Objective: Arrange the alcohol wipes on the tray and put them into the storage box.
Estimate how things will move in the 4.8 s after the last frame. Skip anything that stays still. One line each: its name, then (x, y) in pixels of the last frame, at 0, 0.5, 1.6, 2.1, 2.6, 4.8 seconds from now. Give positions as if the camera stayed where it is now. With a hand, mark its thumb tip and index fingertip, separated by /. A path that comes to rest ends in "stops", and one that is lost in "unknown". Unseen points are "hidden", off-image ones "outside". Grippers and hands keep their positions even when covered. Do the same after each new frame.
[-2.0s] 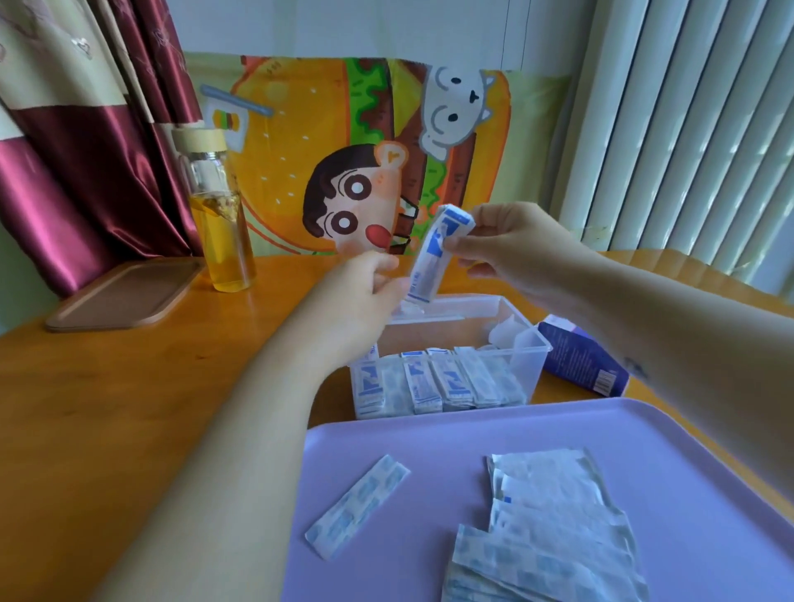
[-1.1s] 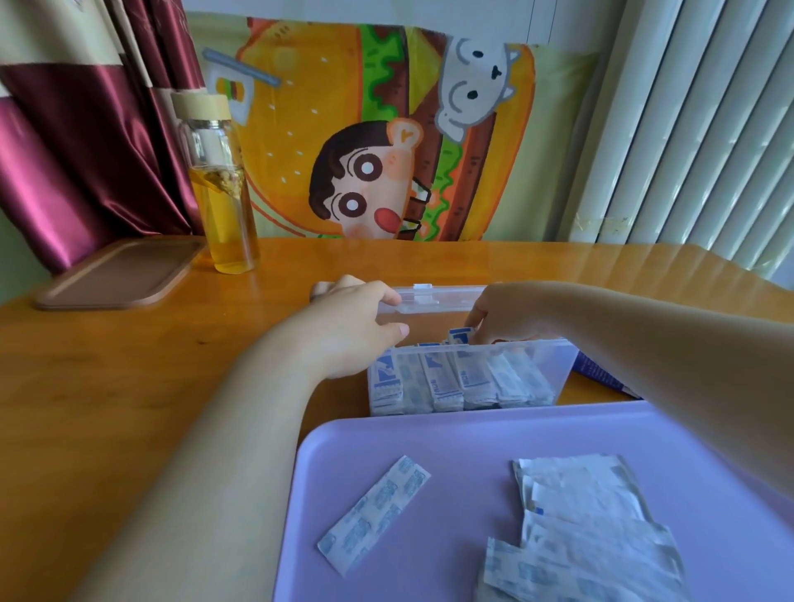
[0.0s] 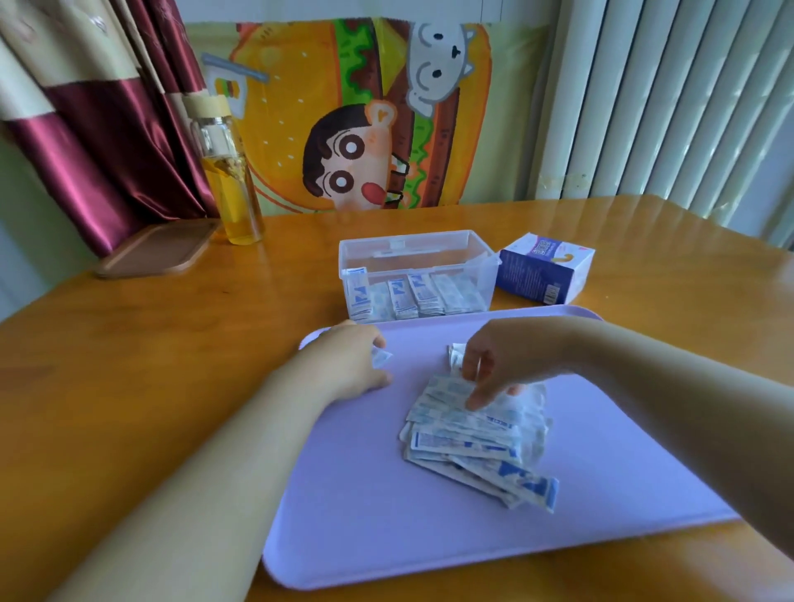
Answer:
pale patterned wipe packet: (376, 357) (399, 343) (330, 324) (330, 328) (334, 332) (388, 360)
blue-printed wipe packet: (469, 397) (460, 320) (403, 336) (390, 369) stops
bunch of pale patterned wipes: (462, 421) (462, 421) (462, 421) (462, 421) (477, 380) (393, 364)
left hand: (391, 375)/(383, 340) (411, 329)/(405, 312) (343, 282)/(352, 271) (340, 294)/(343, 275) (348, 295)/(354, 279) (412, 336)/(413, 339)
right hand: (462, 411)/(465, 386) (444, 336)/(465, 336) (400, 333)/(400, 326) (441, 437)/(431, 384) (445, 408)/(450, 383) unknown

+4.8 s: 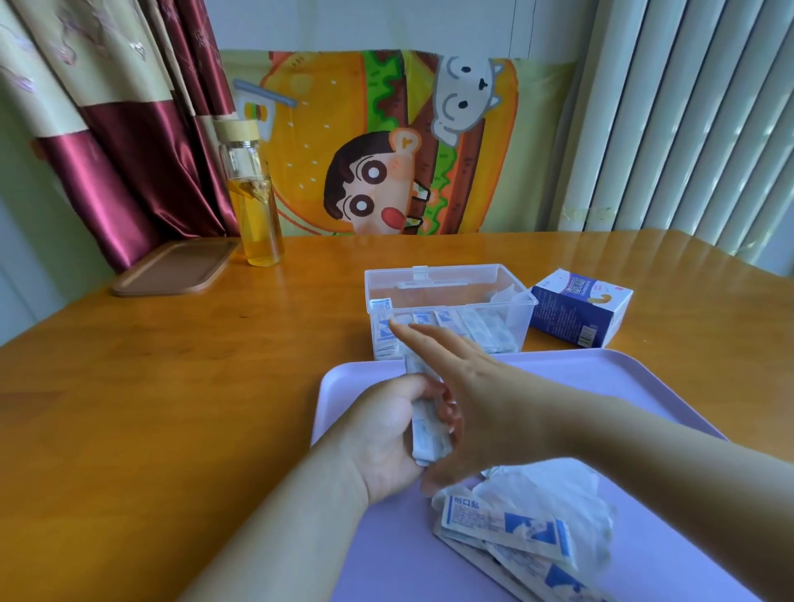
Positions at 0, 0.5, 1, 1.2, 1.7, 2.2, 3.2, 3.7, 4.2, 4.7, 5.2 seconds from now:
pale patterned wipe packet: (427, 413) (430, 394) (432, 257) (429, 208) (413, 300) (408, 317) (408, 332) stops
bunch of pale patterned wipes: (429, 416) (430, 394) (431, 258) (429, 209) (414, 301) (408, 318) (408, 333) stops
blue-printed wipe packet: (509, 526) (509, 526) (509, 526) (509, 526) (509, 526) (509, 526) (509, 526) (509, 526) (509, 526) (507, 475) (504, 434)
blue-printed wipe packet: (552, 580) (552, 580) (552, 580) (552, 580) (552, 580) (552, 580) (552, 580) (552, 580) (552, 580) (570, 527) (547, 471)
left hand: (446, 381)/(450, 387) (454, 386)/(450, 394) (446, 292)/(449, 290) (432, 247)/(435, 233) (376, 283)/(380, 257) (375, 287)/(380, 260) (374, 288)/(381, 261) (381, 263)/(388, 237) (513, 565)/(522, 465) (521, 502)/(512, 461) (493, 449)/(492, 439)

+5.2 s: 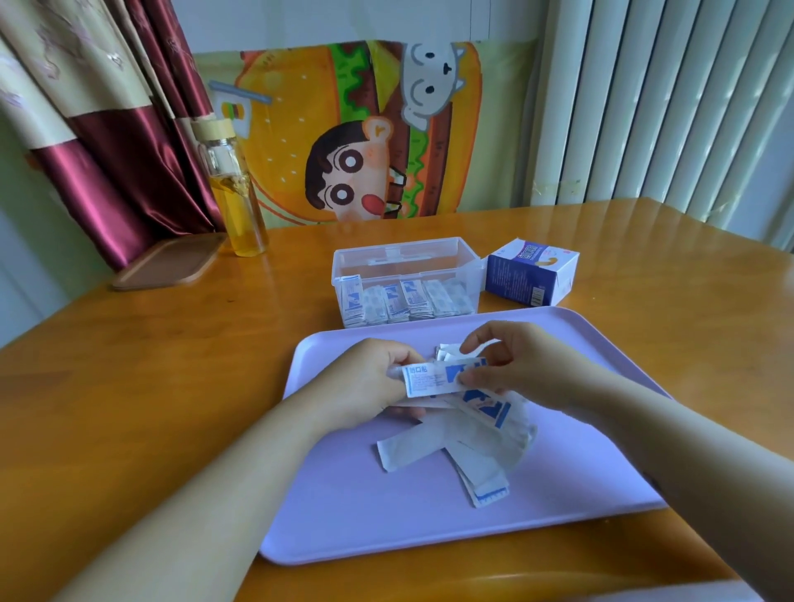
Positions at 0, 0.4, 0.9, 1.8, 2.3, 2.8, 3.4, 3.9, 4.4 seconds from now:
blue-printed wipe packet: (444, 376) (453, 347) (411, 334) (365, 335) (370, 364) (370, 364) (370, 364) (370, 364) hidden
blue-printed wipe packet: (481, 405) (464, 373) (425, 353) (384, 378) stops
pale patterned wipe packets: (422, 400) (400, 354) (341, 310) (348, 303) (350, 291) (321, 336) (304, 363) (301, 379) hidden
white-backed wipe packet: (419, 443) (419, 443) (419, 443) (419, 443) (419, 443) (419, 443) (403, 301) (380, 320) (400, 307)
left hand: (434, 388)/(435, 381) (391, 354)/(405, 350) (316, 312)/(331, 313) (323, 305)/(338, 307) (325, 296)/(328, 293) (330, 323)/(321, 324) (308, 343)/(305, 326) (330, 303)/(342, 305) (349, 343)/(356, 347)
right hand: (454, 378)/(461, 361) (461, 357)/(462, 355) (419, 344)/(420, 334) (379, 329)/(386, 328) (374, 323)/(373, 325) (419, 447)/(407, 399) (404, 306)/(411, 305) (379, 327)/(379, 320) (423, 309)/(413, 306)

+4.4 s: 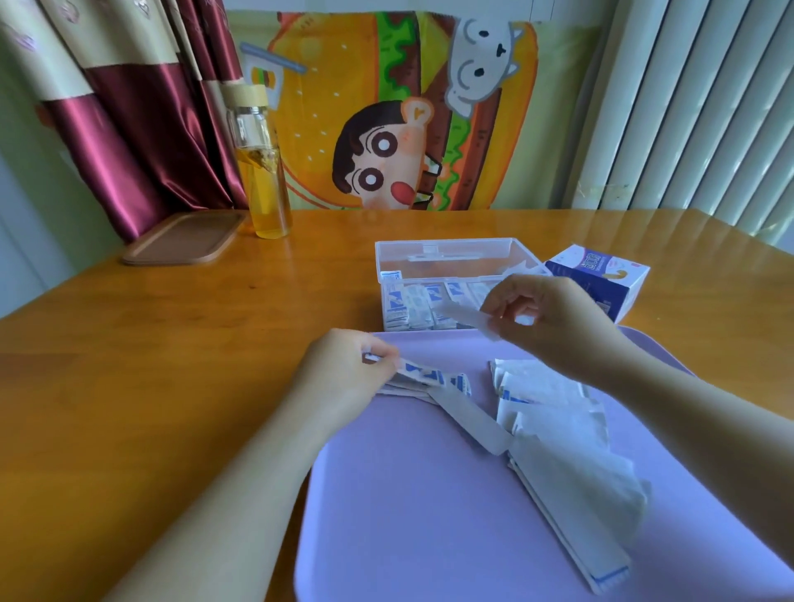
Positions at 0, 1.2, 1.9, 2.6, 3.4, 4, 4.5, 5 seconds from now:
pale patterned wipe packets: hidden (373, 385) (388, 393) (365, 368) (452, 457) (413, 445) (389, 446) (372, 444)
white-backed wipe packet: (469, 318) (437, 336) (418, 304) hidden hidden hidden hidden hidden
blue-printed wipe packet: hidden hidden hidden hidden (606, 512) (586, 475) (533, 411) (454, 401)
left hand: (398, 352)/(407, 358) (363, 296)/(399, 317) (413, 336)/(424, 328) (373, 301)/(387, 321) (419, 365)/(449, 370) (403, 367)/(412, 365) (382, 359)/(389, 392) (379, 363)/(384, 368)
right hand: (490, 321)/(484, 318) (452, 350)/(467, 348) (448, 297)/(444, 292) (502, 489)/(479, 432) (535, 366)/(534, 375) (543, 465)/(531, 413) (485, 372)/(484, 373) (480, 411)/(491, 389)

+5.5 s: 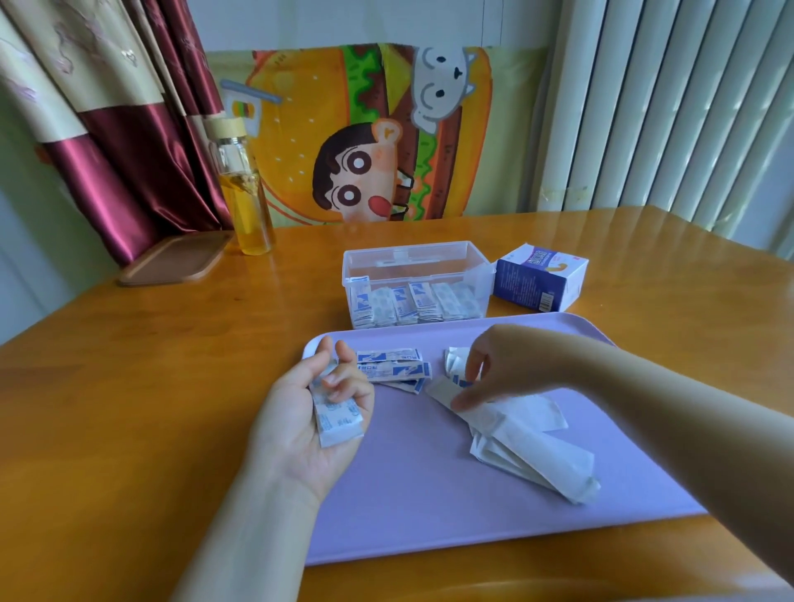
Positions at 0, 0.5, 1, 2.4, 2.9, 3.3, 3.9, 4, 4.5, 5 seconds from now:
pale patterned wipe packets: (335, 403) (323, 397) (326, 401) (314, 411) (362, 427) (381, 420) (388, 425) (389, 427) (379, 418) (387, 424)
blue-printed wipe packet: (465, 405) (427, 432) stops
left hand: (339, 345)/(343, 331) (327, 338)/(332, 325) (331, 344)/(334, 331) (333, 346)/(338, 354) (370, 357)/(381, 353) (340, 318)/(412, 351) (409, 347)/(421, 352) (411, 347)/(423, 352) (385, 349)/(406, 348) (380, 349)/(405, 349)
right hand: (452, 404)/(477, 388) (397, 411)/(407, 396) (511, 447)/(492, 404) (454, 352)/(448, 347) (433, 379)/(439, 385) (419, 379)/(410, 392) (399, 331)/(413, 342) (391, 342)/(404, 352) (402, 333)/(402, 335) (400, 329)/(416, 348)

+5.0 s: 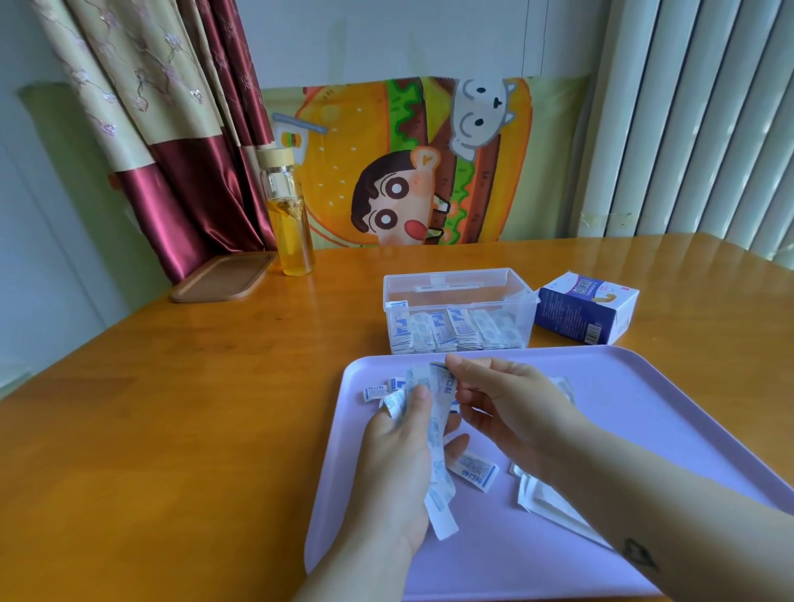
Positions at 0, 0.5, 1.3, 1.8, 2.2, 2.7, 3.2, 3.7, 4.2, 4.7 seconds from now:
pale patterned wipe packets: (432, 459) (368, 413) (423, 368) (443, 215) (464, 233) (490, 292) (502, 314) (508, 325) stops
left hand: (424, 380)/(449, 380) (359, 351)/(347, 316) (449, 326)/(448, 312) (469, 243)/(481, 251) (452, 247)/(456, 237) (425, 291)/(433, 294) (443, 272)/(463, 280) (482, 309)/(492, 318) (460, 263)/(487, 270) (537, 452)/(538, 411)
right hand: (444, 360)/(461, 381) (416, 396)/(417, 393) (420, 443)/(394, 286) (433, 253)/(422, 181) (473, 225)/(464, 225) (485, 286)/(481, 290) (493, 297)/(486, 300) (497, 295)/(484, 291) (514, 297)/(505, 307) (538, 434)/(557, 423)

